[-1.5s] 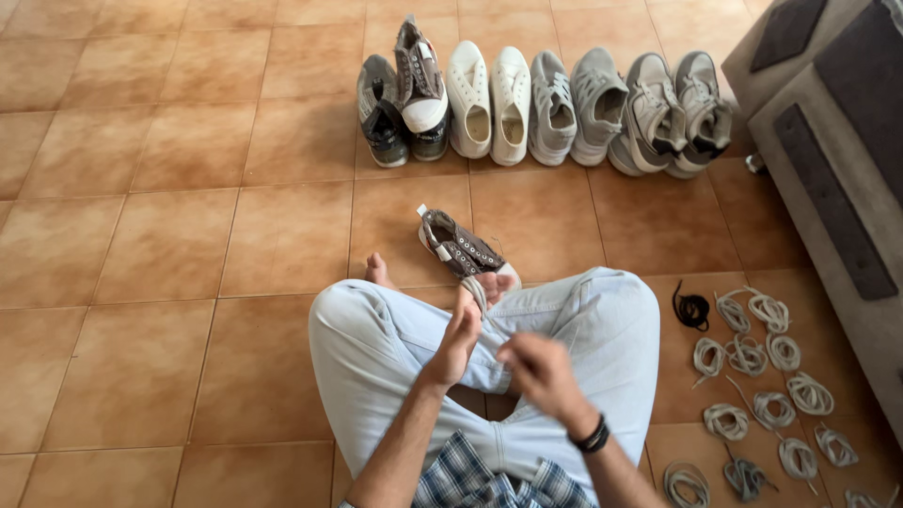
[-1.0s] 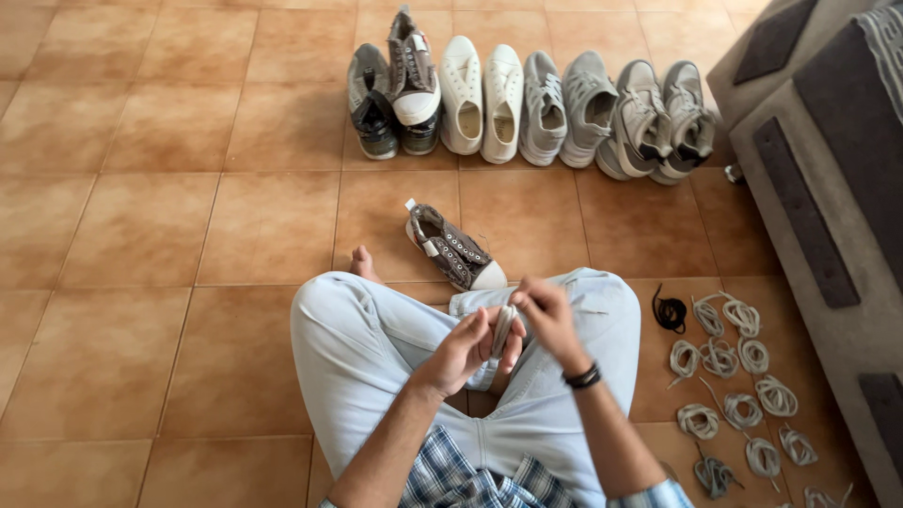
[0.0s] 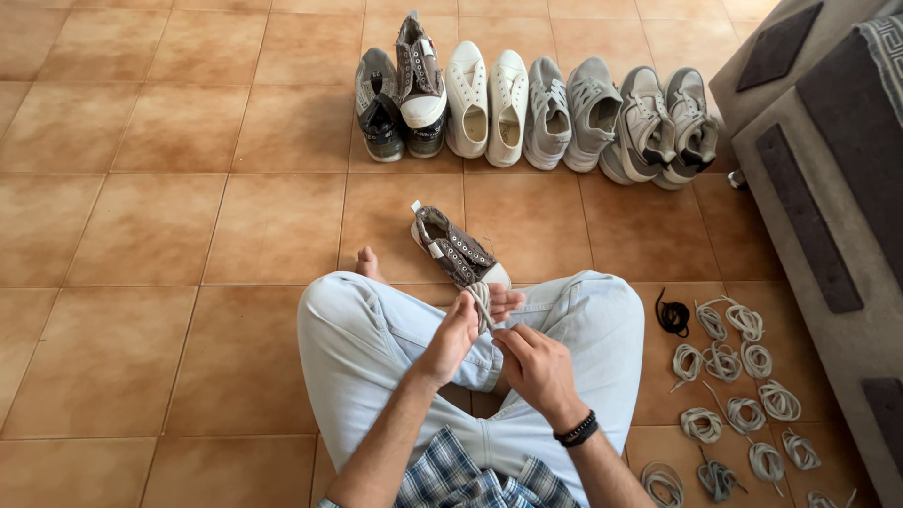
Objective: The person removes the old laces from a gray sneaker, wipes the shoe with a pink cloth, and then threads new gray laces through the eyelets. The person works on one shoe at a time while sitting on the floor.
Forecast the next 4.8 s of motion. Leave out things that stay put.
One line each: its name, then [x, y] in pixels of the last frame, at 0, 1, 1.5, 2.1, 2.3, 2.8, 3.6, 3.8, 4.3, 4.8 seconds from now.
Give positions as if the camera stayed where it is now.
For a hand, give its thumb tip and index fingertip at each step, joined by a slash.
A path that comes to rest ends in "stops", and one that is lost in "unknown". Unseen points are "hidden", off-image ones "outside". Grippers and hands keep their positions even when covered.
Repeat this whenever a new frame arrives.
light gray shoelace: [480, 302] [536, 306] [570, 311] [581, 310] [578, 312] [599, 316] [661, 426] [660, 425] [660, 417] hidden
left hand: [461, 290]/[505, 290] [532, 311]/[551, 290] [580, 321]/[581, 297] [570, 300]/[601, 303] [566, 299]/[597, 303] [571, 312]/[600, 317] [651, 421]/[664, 400] [640, 421]/[651, 401] [636, 417]/[646, 403] [677, 395]/[693, 380]
right hand: [500, 344]/[497, 338] [546, 327]/[551, 313] [570, 328]/[579, 319] [582, 326]/[598, 317] [580, 331]/[600, 320] [612, 329]/[616, 323] [668, 432]/[672, 425] [678, 426]/[682, 418] [668, 423]/[673, 406] [682, 389]/[687, 377]

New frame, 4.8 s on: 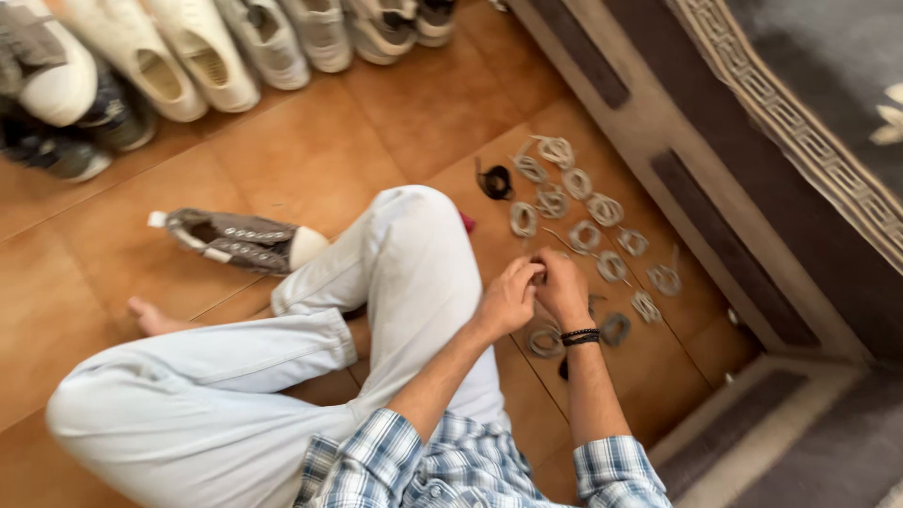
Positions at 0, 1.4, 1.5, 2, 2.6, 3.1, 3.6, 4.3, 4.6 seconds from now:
gray-brown sneaker with white toe cap: [243, 241] [245, 264] [235, 257] [216, 254] [217, 254] [199, 260] [113, 224] outside outside
left hand: [530, 286]/[537, 265] [231, 255]/[231, 267] [216, 248]/[217, 255] [177, 246]/[160, 225] [197, 245]/[191, 243] [173, 224]/[164, 235] [53, 191]/[5, 180] outside outside
right hand: [536, 272]/[536, 260] [294, 250]/[283, 223] [276, 278]/[269, 241] [258, 289]/[269, 243] [265, 297]/[270, 240] [239, 285]/[252, 257] [184, 246]/[187, 227] [45, 220]/[53, 212] [5, 194]/[15, 185]

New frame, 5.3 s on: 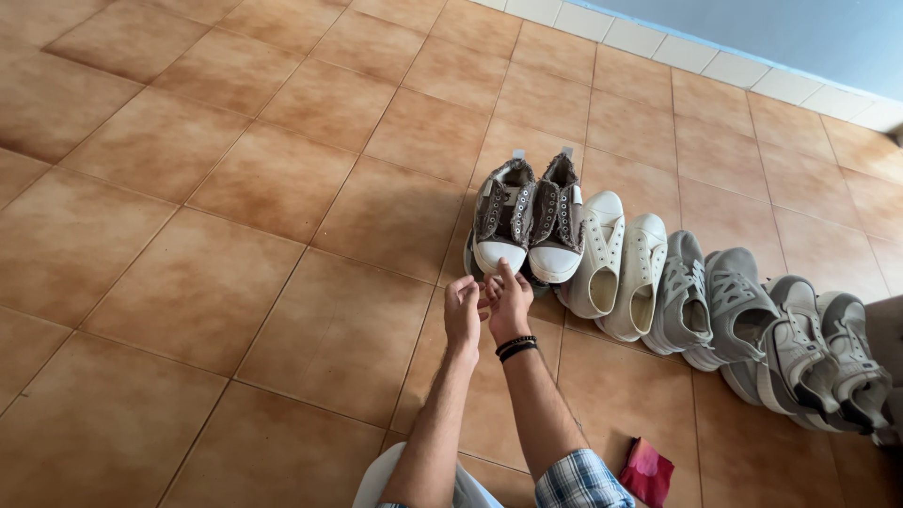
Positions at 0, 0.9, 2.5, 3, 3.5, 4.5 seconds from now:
pink cloth: [646, 471] [646, 471] [646, 471] [646, 471] [646, 471] [640, 454]
left hand: [471, 285]/[471, 278] [483, 291]/[479, 282] [492, 362]/[494, 358] [498, 364]/[498, 359] [507, 366]/[506, 358] [520, 429]/[518, 410]
right hand: [505, 260]/[502, 268] [508, 283]/[505, 290] unknown

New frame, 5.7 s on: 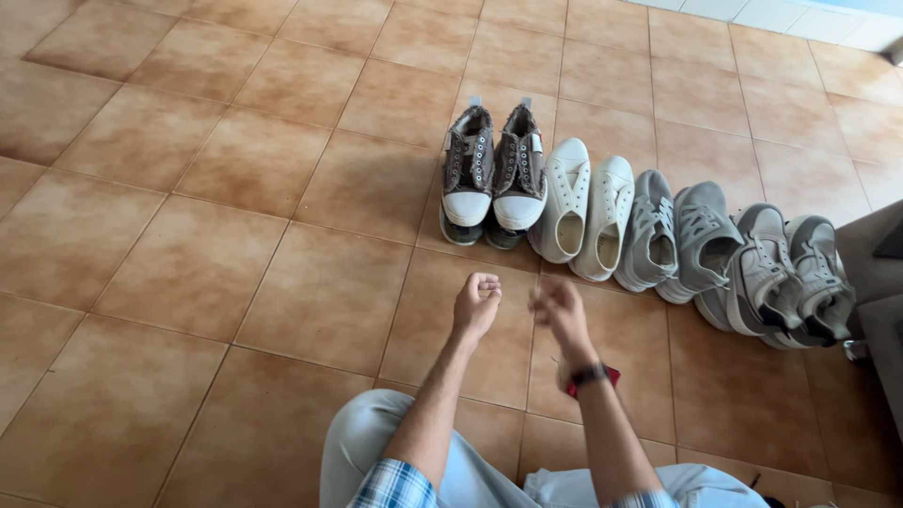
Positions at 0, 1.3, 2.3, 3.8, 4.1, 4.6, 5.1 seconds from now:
gray-brown sneaker with white toe cap: [519, 168] [560, 348] [534, 371] [541, 334] [550, 345] [549, 366] [548, 367]
pink cloth: [598, 380] [598, 380] [598, 380] [602, 361] [583, 362] [551, 371] [564, 357]
left hand: [498, 290]/[494, 279] [512, 291]/[525, 296] [515, 369]/[504, 334] [520, 393]/[490, 352] [537, 388]/[528, 377] [523, 382]/[512, 375] [521, 380]/[506, 374]
right hand: [541, 295]/[541, 283] [564, 411]/[562, 404] [534, 437]/[546, 410] [591, 371]/[600, 370] [588, 370]/[593, 368] [554, 386]/[550, 376] [561, 373]/[557, 362]

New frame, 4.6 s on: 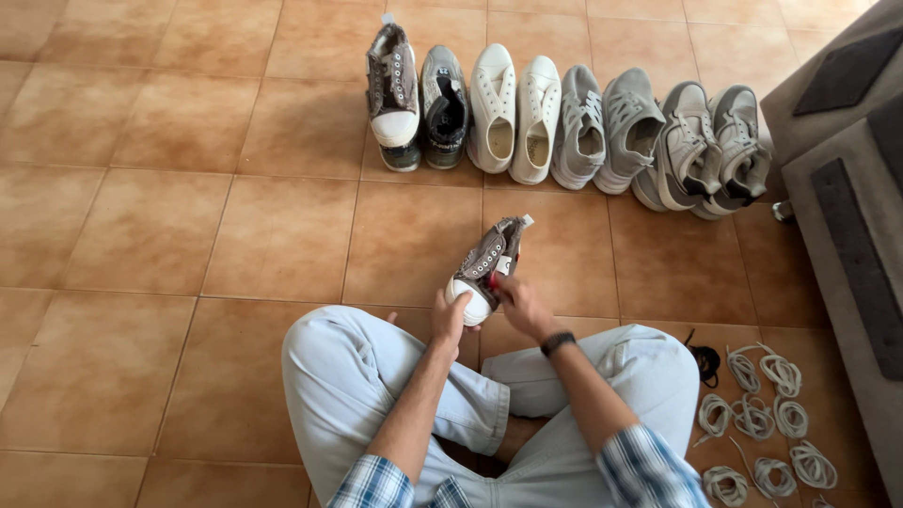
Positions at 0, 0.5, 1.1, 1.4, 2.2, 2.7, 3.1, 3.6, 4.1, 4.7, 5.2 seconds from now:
gray-brown sneaker with white toe cap: [485, 271] [485, 272] [498, 274] [495, 268] [492, 269] [499, 287] [511, 286] [535, 291] [526, 318] [523, 298] [531, 295]
pink cloth: [495, 279] [506, 266] [496, 260] [523, 234] [468, 314] [540, 258] [523, 309] [612, 241] [531, 280] [578, 253] [540, 291]
left hand: [469, 292]/[461, 290] [466, 291]/[455, 290] [480, 299]/[461, 286] [477, 296]/[459, 286] [456, 289]/[452, 275] [454, 326]/[457, 294] [461, 330]/[461, 290] [463, 341]/[476, 295] [485, 344]/[495, 320] [484, 343]/[477, 319] [478, 336]/[464, 318]
right hand: [498, 292]/[495, 284] [505, 280]/[500, 272] [495, 275]/[491, 267] [514, 261]/[511, 251] [487, 330]/[476, 312] [553, 270]/[535, 252] [543, 309]/[528, 301] [617, 237]/[599, 235] [544, 284]/[537, 274] [578, 270]/[570, 255] [559, 295]/[552, 286]

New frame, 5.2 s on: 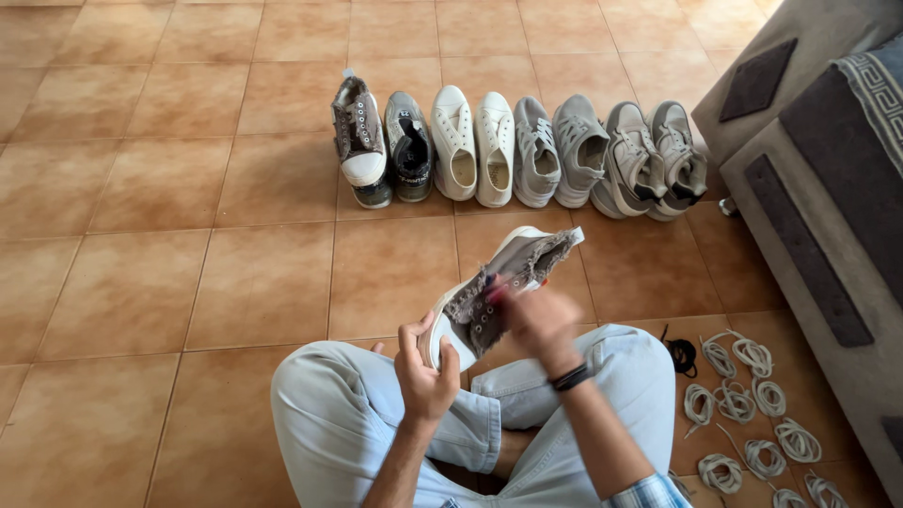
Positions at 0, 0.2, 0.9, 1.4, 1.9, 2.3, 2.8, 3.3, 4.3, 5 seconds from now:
gray-brown sneaker with white toe cap: [490, 296] [493, 306] [464, 283] [471, 277] [465, 284] [464, 288] [463, 291] [468, 279] [474, 279] [479, 280]
pink cloth: [498, 292] [553, 258] [539, 290] [542, 293] stops
left hand: [446, 342]/[430, 326] [449, 347]/[435, 328] [448, 322]/[436, 317] [478, 333]/[457, 314] [452, 283]/[463, 243] [441, 279]/[449, 272] [441, 278]/[449, 275] [473, 308]/[432, 262] [495, 330]/[447, 291] [489, 328]/[449, 288]
right hand: [516, 293]/[507, 285] [549, 273]/[544, 261] [547, 278]/[544, 275] [509, 298]/[503, 272] [479, 279]/[468, 250] [477, 267]/[476, 259] [473, 280]/[464, 268] [474, 265]/[467, 258] [481, 265]/[479, 256] [505, 269]/[507, 256]

